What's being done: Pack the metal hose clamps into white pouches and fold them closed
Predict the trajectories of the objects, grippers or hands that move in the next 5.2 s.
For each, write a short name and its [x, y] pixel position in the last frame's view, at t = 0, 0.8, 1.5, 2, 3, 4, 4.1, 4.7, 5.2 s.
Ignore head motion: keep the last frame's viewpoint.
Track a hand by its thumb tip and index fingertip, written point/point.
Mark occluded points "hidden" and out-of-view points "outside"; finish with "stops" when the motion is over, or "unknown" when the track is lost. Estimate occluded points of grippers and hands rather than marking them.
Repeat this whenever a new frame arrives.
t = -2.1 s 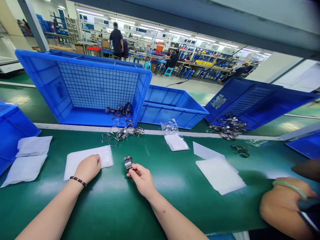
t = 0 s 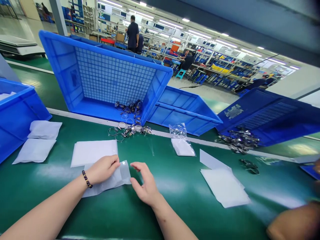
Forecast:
white pouch: [107, 180] [121, 178] [121, 178] [125, 172] [122, 179] [116, 183] [115, 184] [117, 182] [119, 179]
left hand: [120, 163]/[117, 169] [117, 160]/[114, 166] [122, 178]/[125, 162] [123, 166]/[126, 163] [126, 169]/[128, 166] [119, 159]/[119, 162] [118, 159]/[119, 161] [119, 159]/[120, 161] [119, 160]/[121, 158]
right hand: [133, 180]/[132, 165] [128, 181]/[122, 175] [129, 172]/[132, 171] [137, 163]/[134, 166] [131, 169]/[129, 165] [124, 159]/[122, 158] [119, 157]/[119, 156] [126, 149]/[126, 152] [152, 146]/[152, 149]

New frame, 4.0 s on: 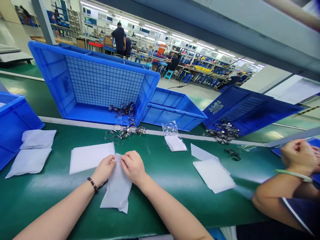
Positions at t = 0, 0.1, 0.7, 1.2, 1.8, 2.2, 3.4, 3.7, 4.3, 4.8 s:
white pouch: [118, 185] [117, 185] [118, 183] [120, 180] [120, 179] [119, 180] [119, 178] [121, 180] [120, 187] [119, 187]
clear adhesive backing strip: hidden hidden hidden [140, 153] [146, 149] [146, 144] hidden hidden [148, 147] [148, 147]
left hand: [118, 161]/[118, 164] [117, 161]/[118, 163] [118, 162]/[119, 163] [118, 162]/[120, 160] [118, 162]/[119, 160] [118, 162]/[120, 159] [118, 158]/[114, 161] [117, 166]/[116, 166] [105, 183]/[109, 190] [103, 183]/[108, 190]
right hand: [123, 160]/[121, 160] [118, 159]/[118, 159] [124, 151]/[124, 154] [149, 146]/[149, 149] [152, 140]/[152, 143] [149, 136]/[148, 138] [130, 165]/[133, 166] [131, 170]/[133, 169] [137, 190]/[131, 193] [135, 190]/[131, 192]

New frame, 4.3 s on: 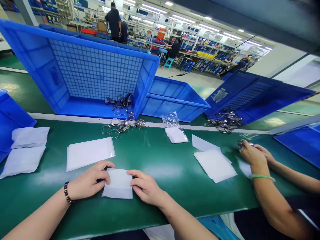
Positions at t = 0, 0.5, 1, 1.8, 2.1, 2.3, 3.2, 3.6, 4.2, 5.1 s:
left hand: [103, 180]/[107, 187] [101, 180]/[106, 186] [98, 184]/[106, 188] [98, 187]/[101, 195] [104, 188]/[99, 196] [108, 187]/[99, 195] [111, 183]/[102, 192] stops
right hand: [136, 185]/[130, 188] [134, 185]/[130, 187] [135, 185]/[130, 187] [135, 185]/[131, 187] [135, 185]/[131, 188] [138, 187]/[131, 188] [135, 190]/[131, 183] [134, 186]/[131, 184] [127, 188]/[130, 185] [130, 187]/[127, 186]

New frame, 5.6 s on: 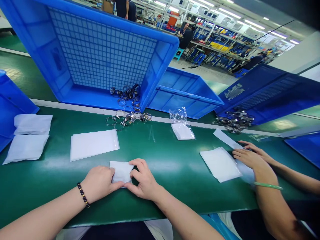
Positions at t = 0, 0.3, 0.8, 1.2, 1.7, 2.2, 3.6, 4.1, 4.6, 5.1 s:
white pouch: [121, 173] [121, 173] [121, 174] [120, 175] [120, 180] [86, 190] [18, 180] stops
bunch of metal hose clamps: hidden hidden hidden hidden hidden hidden [140, 115] [142, 122] [132, 152] [135, 154]
left hand: [123, 181]/[110, 181] [120, 180]/[110, 181] [112, 161]/[113, 160] [112, 163]/[112, 163] [107, 174]/[108, 171] [61, 190]/[62, 195] [130, 165]/[128, 169] [131, 164]/[128, 168] [135, 160]/[133, 144] [137, 161]/[135, 145]
right hand: [127, 184]/[132, 179] [135, 182]/[132, 180] [140, 173]/[137, 171] [139, 168]/[137, 169] [140, 170]/[139, 171] [142, 170]/[142, 171] [147, 121]/[142, 116] [143, 124]/[145, 126] [136, 159]/[134, 162] [140, 161]/[135, 165]

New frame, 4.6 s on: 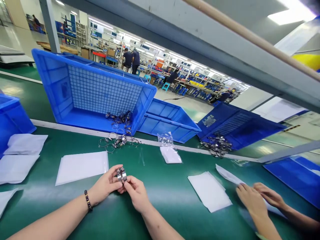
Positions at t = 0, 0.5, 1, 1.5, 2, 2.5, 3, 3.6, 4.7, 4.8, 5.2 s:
bunch of metal hose clamps: [122, 175] [124, 177] [125, 176] [130, 171] [128, 171] [128, 171] [127, 175] [122, 185] [118, 194] hidden hidden
white pouch: [82, 167] [82, 167] [82, 167] [82, 167] [83, 166] [84, 166] [101, 175] [108, 178] [101, 199] [101, 199] [100, 201]
left hand: [123, 183]/[124, 166] [126, 185]/[126, 168] [121, 178]/[121, 165] [105, 159]/[106, 159] [99, 164]/[97, 168] [98, 166]/[98, 170] [110, 177]/[109, 183] [115, 182]/[113, 188] [114, 181]/[113, 185] [113, 181]/[111, 187] [111, 183]/[108, 189]
right hand: [124, 182]/[123, 186] [128, 184]/[124, 190] [127, 183]/[125, 185] [130, 177]/[128, 179] [128, 177]/[127, 180] [129, 177]/[129, 180] [132, 185]/[127, 186] [126, 193]/[124, 196] [125, 200]/[117, 192] [126, 202]/[116, 193] [117, 211]/[113, 186]

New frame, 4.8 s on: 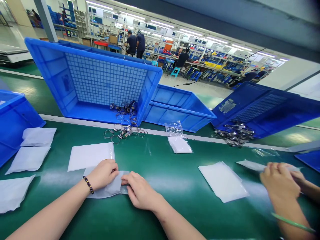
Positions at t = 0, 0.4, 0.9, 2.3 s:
white pouch: [108, 186] [106, 187] [119, 173] [121, 178]
left hand: [118, 170]/[116, 175] [116, 172]/[114, 177] [113, 165]/[114, 171] [120, 177]/[122, 164]
right hand: [131, 189]/[121, 181] [122, 197]/[118, 175] [122, 193]/[132, 162] [128, 175]/[125, 169]

